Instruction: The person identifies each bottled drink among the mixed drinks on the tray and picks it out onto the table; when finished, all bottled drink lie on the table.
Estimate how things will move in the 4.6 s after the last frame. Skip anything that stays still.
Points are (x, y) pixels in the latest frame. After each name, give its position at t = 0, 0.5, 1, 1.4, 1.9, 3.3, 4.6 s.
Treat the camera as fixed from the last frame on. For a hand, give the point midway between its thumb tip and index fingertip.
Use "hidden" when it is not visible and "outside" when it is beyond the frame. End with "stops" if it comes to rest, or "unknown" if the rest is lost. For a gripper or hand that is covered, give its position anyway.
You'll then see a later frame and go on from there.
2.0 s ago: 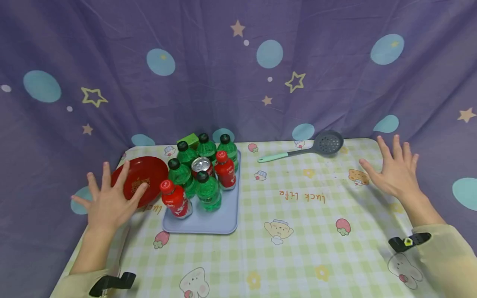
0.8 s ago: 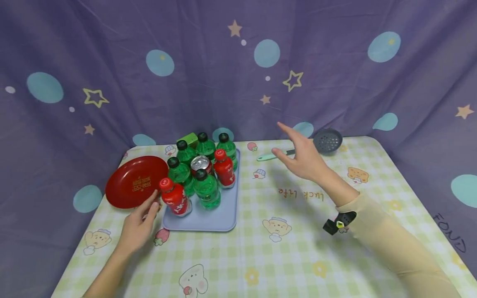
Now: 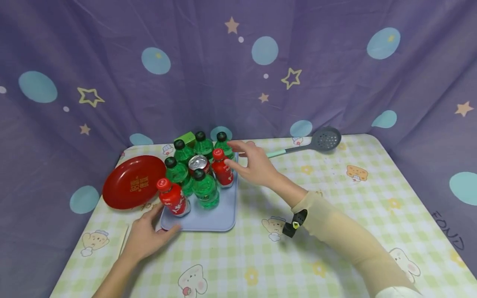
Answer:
red cola bottle: (221, 168) (222, 167) (223, 167) (227, 162) (244, 157) (273, 155) (271, 155)
right hand: (221, 153) (212, 159) (213, 163) (217, 158) (235, 153) (265, 150) (220, 123)

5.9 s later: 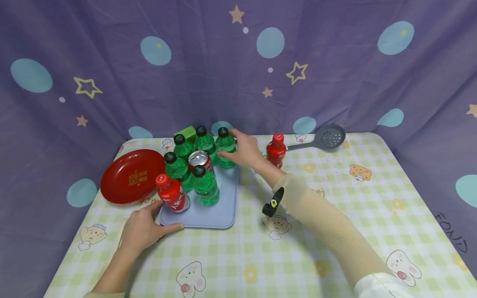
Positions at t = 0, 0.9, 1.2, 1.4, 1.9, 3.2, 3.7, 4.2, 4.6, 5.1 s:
green soda bottle: (226, 147) (225, 143) (228, 129) (236, 118) (270, 97) (312, 120) (313, 133) (311, 142) (309, 148) (309, 151)
right hand: (217, 142) (217, 138) (219, 125) (226, 113) (261, 92) (305, 114) (306, 127) (304, 136) (303, 142) (302, 146)

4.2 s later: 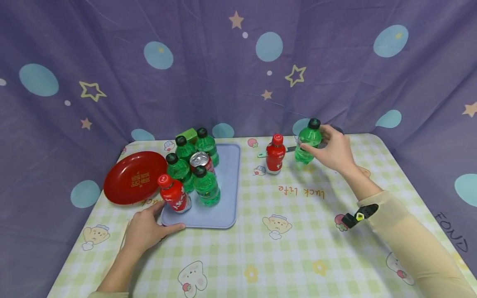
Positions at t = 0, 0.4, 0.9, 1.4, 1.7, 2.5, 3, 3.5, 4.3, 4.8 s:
green soda bottle: (309, 142) (307, 147) (307, 151) stops
right hand: (303, 137) (302, 143) (301, 147) (301, 149) (300, 150) (290, 125) (253, 125) (222, 143) (197, 169) (196, 173)

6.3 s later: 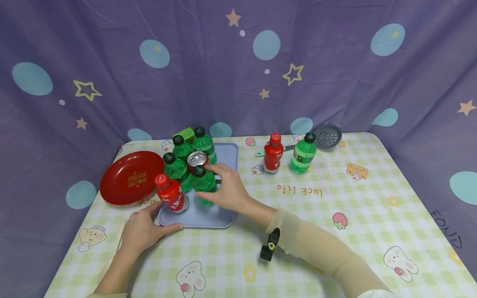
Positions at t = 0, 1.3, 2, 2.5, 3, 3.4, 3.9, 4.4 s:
green soda bottle: (205, 185) (261, 171) (290, 171) (313, 171) (332, 166) (340, 159) (340, 150) (336, 151)
right hand: (194, 181) (252, 167) (282, 165) (305, 165) (327, 161) (337, 153) (336, 143) (333, 143)

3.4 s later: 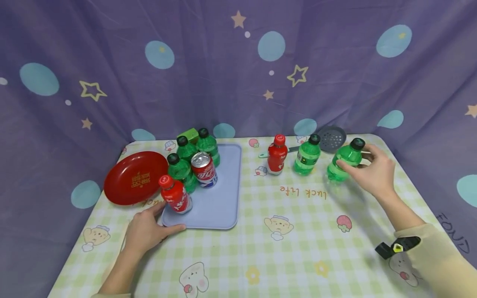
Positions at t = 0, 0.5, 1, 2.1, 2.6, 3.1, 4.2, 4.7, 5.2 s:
right hand: (341, 155) (341, 145) (338, 145) (300, 99) (263, 99) (233, 106) (202, 134) (199, 141) (199, 141)

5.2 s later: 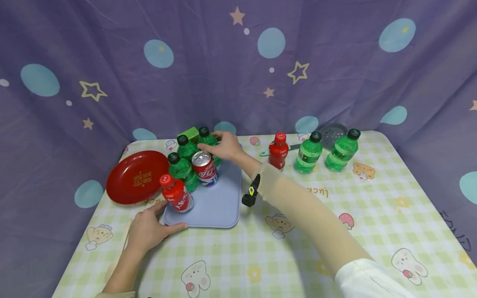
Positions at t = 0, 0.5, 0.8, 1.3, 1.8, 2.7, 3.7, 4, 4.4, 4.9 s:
green soda bottle: (209, 142) (213, 141) (217, 138) (227, 129) (247, 122) (315, 102) (384, 102) (392, 106) (388, 122) (380, 136)
right hand: (200, 140) (204, 136) (207, 132) (217, 129) (240, 123) (311, 99) (390, 91) (397, 96) (394, 112) (381, 129)

